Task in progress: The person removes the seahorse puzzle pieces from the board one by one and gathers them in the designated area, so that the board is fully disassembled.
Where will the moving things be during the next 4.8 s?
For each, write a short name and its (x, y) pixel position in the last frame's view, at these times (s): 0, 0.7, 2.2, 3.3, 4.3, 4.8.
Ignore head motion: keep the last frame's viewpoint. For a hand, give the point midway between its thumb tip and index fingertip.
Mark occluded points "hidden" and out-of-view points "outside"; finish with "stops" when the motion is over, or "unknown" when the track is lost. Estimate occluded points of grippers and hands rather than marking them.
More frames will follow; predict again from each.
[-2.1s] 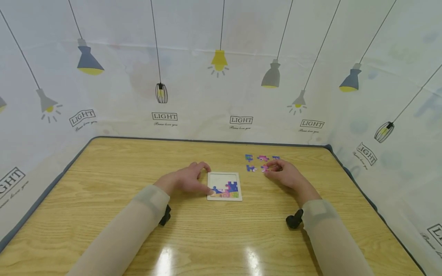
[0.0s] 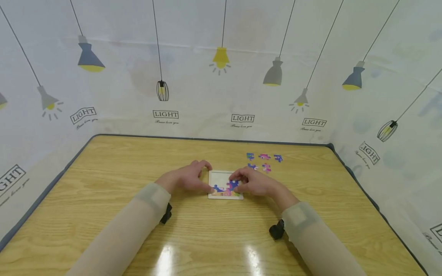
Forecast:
dark blue and magenta puzzle piece: (233, 185) (233, 184) (232, 180) (257, 170) (281, 169) (280, 169)
right hand: (232, 182) (233, 181) (234, 177) (258, 169) (281, 167) (280, 167)

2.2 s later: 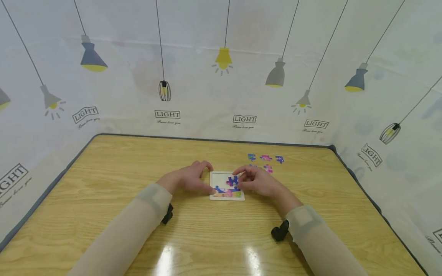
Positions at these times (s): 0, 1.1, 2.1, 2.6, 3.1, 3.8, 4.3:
dark blue and magenta puzzle piece: (233, 181) (259, 171) (282, 171) stops
right hand: (236, 178) (260, 170) (283, 168) stops

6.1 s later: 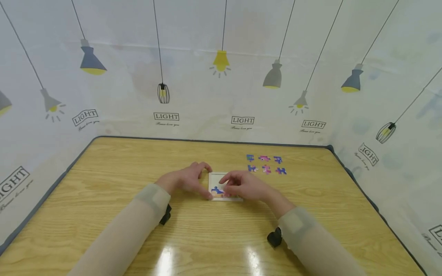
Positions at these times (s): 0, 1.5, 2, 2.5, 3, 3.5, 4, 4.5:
blue and peach corner puzzle piece: (216, 192) (217, 192) (217, 192) (218, 191) (218, 191) (223, 188) (248, 181) (255, 185)
right hand: (223, 184) (220, 188) (220, 187) (221, 185) (223, 184) (228, 180) (250, 175) (256, 178)

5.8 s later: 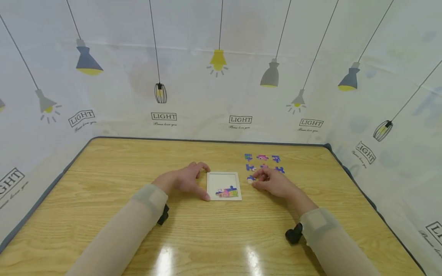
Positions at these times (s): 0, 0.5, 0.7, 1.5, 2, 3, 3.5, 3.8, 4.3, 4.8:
right hand: (252, 178) (251, 177) (252, 177) (249, 176) (229, 185) (226, 189) stops

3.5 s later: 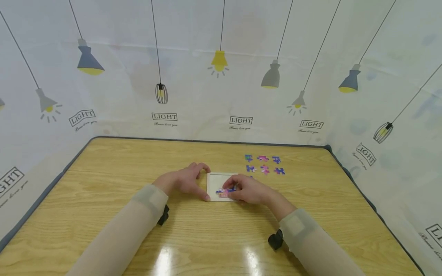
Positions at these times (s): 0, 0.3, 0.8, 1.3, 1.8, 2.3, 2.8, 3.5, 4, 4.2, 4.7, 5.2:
pink and blue edge puzzle piece: (224, 193) (225, 192) (225, 193) (226, 191) (231, 185) (254, 180) (267, 178) (267, 183) stops
right hand: (226, 190) (227, 190) (228, 190) (227, 190) (234, 183) (253, 177) (267, 176) stops

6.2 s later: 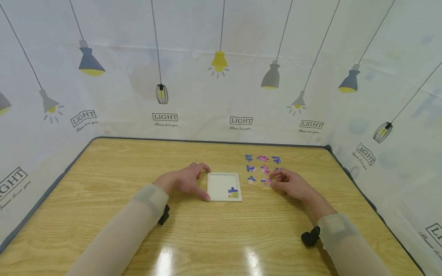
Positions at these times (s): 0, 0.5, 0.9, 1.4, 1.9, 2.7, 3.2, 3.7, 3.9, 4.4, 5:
blue and yellow-green corner puzzle piece: (233, 193) (233, 193) (233, 193) (233, 193) (233, 193) (233, 192) (234, 192) (233, 191) (234, 192) (248, 185) (263, 183)
right hand: (268, 178) (256, 180) (239, 187) (234, 189) (234, 190) (234, 188) (235, 188) (234, 189) (234, 189) (248, 183) (262, 180)

